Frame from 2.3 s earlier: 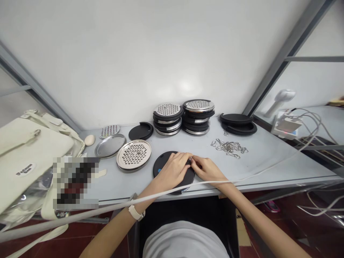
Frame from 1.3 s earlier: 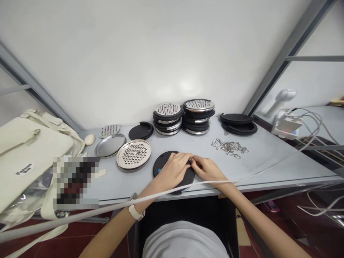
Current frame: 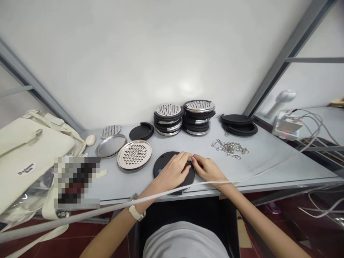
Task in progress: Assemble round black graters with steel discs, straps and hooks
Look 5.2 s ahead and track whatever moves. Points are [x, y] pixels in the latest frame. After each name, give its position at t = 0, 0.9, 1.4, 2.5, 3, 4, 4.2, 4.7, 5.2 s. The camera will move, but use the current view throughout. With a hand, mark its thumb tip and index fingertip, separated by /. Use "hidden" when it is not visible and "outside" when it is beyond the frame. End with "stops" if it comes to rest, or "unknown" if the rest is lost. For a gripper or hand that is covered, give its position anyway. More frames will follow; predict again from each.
right hand: [193, 160]/[194, 167] [193, 161]/[197, 171] [193, 161]/[193, 167] [193, 162]/[194, 169] [192, 160]/[192, 166] [193, 162]/[195, 167] [193, 161]/[194, 166] [193, 160]/[195, 165] [194, 158]/[192, 160]

